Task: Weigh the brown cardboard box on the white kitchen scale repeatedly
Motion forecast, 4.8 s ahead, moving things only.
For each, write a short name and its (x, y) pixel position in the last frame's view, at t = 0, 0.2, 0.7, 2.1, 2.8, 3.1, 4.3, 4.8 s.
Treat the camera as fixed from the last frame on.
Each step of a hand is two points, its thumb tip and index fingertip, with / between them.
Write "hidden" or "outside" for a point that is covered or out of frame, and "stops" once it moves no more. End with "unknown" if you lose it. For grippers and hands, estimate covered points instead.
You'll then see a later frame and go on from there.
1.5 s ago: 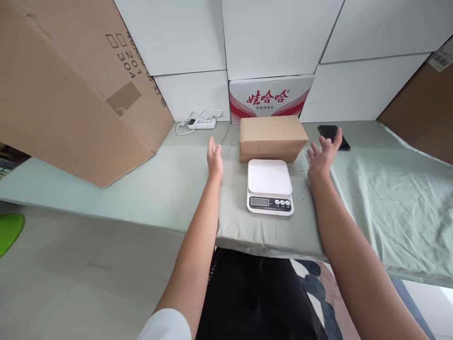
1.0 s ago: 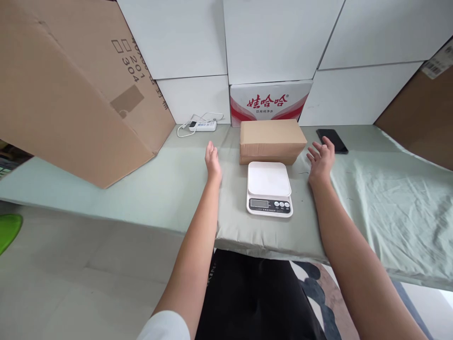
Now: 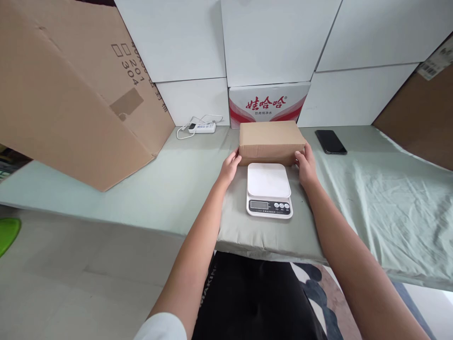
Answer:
small brown cardboard box: (271, 143) (270, 142) (270, 141) (278, 163) stops
left hand: (242, 155)/(243, 144) (243, 155)/(243, 144) (244, 157)/(242, 145) (244, 180)/(242, 171) (232, 177)/(232, 165) (235, 177)/(240, 167) (227, 176)/(231, 167) (232, 175)/(239, 168)
right hand: (292, 153)/(295, 140) (290, 155)/(299, 136) (284, 158)/(302, 134) (305, 183)/(319, 161) (327, 176)/(331, 159) (317, 182)/(313, 163) (325, 175)/(312, 183) (319, 175)/(318, 191)

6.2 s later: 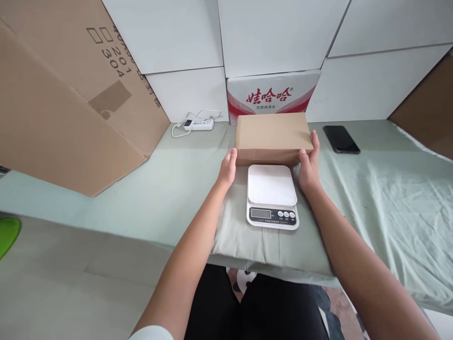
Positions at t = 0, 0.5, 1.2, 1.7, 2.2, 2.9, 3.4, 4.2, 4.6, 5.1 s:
small brown cardboard box: (273, 139) (272, 141) (272, 141) (272, 141) (273, 141) (273, 140) (272, 141) (286, 164) stops
left hand: (234, 145)/(243, 146) (235, 146)/(243, 146) (213, 143)/(228, 141) (231, 146)/(241, 143) (234, 145)/(245, 145) (219, 142)/(232, 142) (234, 145)/(242, 144) (230, 196)/(239, 172) (230, 194)/(238, 171) (223, 191)/(230, 168)
right hand: (299, 151)/(307, 132) (299, 148)/(305, 132) (318, 146)/(317, 134) (297, 150)/(302, 133) (296, 151)/(302, 133) (305, 153)/(319, 134) (294, 157)/(304, 134) (310, 197)/(341, 167) (310, 195)/(334, 166) (314, 194)/(340, 165)

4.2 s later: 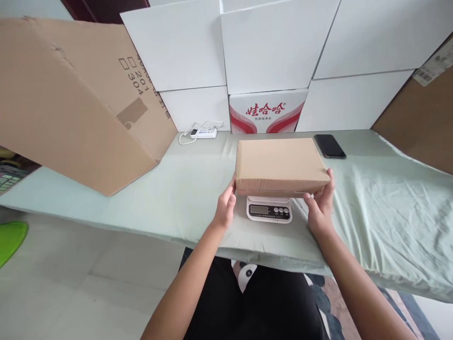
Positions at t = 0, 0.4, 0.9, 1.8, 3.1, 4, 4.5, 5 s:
small brown cardboard box: (280, 167) (278, 169) (279, 169) (280, 144) (269, 147) (269, 147) (268, 147) (278, 157)
left hand: (233, 193)/(240, 174) (232, 191)/(239, 173) (226, 188)/(232, 171) (228, 165)/(238, 155) (205, 146)/(211, 142) (211, 147)/(220, 144) (234, 151)/(242, 148) (233, 176)/(239, 158)
right hand: (300, 194)/(325, 168) (300, 192)/(321, 168) (304, 192)/(326, 168) (305, 171)/(325, 141) (342, 162)/(364, 148) (311, 154)/(308, 152) (287, 158)/(296, 140) (298, 177)/(322, 149)

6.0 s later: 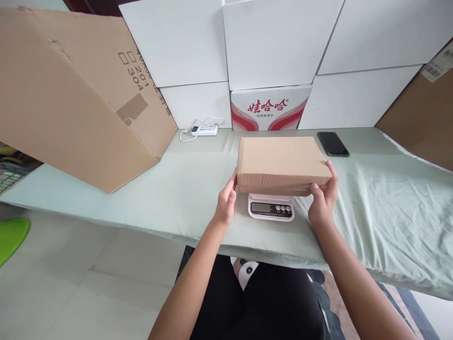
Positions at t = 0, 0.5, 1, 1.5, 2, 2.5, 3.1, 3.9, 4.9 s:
small brown cardboard box: (282, 166) (282, 166) (282, 166) (282, 166) (282, 142) (274, 144) stops
left hand: (232, 189)/(240, 169) (231, 189)/(237, 168) (231, 188)/(236, 167) (233, 188)/(238, 168) (231, 162)/(238, 147) (239, 151)/(244, 148) (240, 152)/(244, 149) (220, 146)/(223, 143) (238, 152)/(243, 150)
right hand: (309, 183)/(323, 161) (316, 184)/(328, 161) (317, 184)/(326, 161) (316, 182)/(324, 161) (315, 163)/(327, 135) (296, 153)/(305, 136) (295, 153)/(301, 138) (309, 151)/(309, 142) (297, 155)/(298, 142)

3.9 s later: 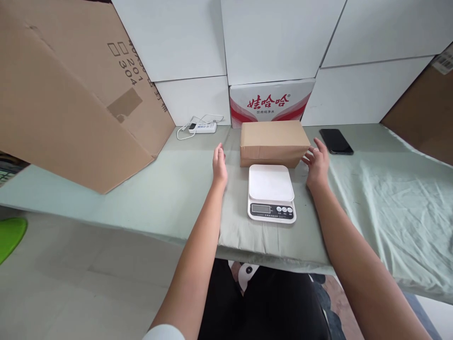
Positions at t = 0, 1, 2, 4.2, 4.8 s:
small brown cardboard box: (274, 144) (274, 143) (283, 162) (274, 142) (274, 142)
left hand: (218, 144)/(222, 141) (237, 150)/(242, 148) (235, 191)/(241, 169) (235, 145)/(237, 144) (210, 145)/(215, 140)
right hand: (311, 149)/(312, 140) (299, 153)/(301, 140) (311, 187)/(328, 160) (308, 146)/(315, 133) (327, 153)/(323, 151)

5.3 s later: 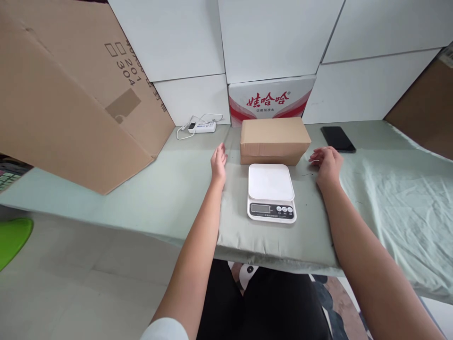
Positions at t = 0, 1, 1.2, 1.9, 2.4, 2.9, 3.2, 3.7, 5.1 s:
small brown cardboard box: (274, 141) (274, 141) (279, 132) (284, 166) (285, 165) (285, 165) (285, 165) (289, 115) (274, 142)
left hand: (218, 143)/(224, 141) (235, 145)/(248, 140) (239, 149)/(245, 135) (226, 201)/(237, 166) (191, 193)/(201, 159) (193, 190)/(208, 161) (216, 191)/(230, 165) (227, 147)/(240, 130) (209, 141)/(217, 137)
right hand: (320, 149)/(316, 153) (310, 145)/(296, 132) (313, 148)/(313, 125) (331, 197)/(338, 160) (383, 198)/(401, 160) (356, 195)/(366, 159) (335, 195)/(343, 160) unknown

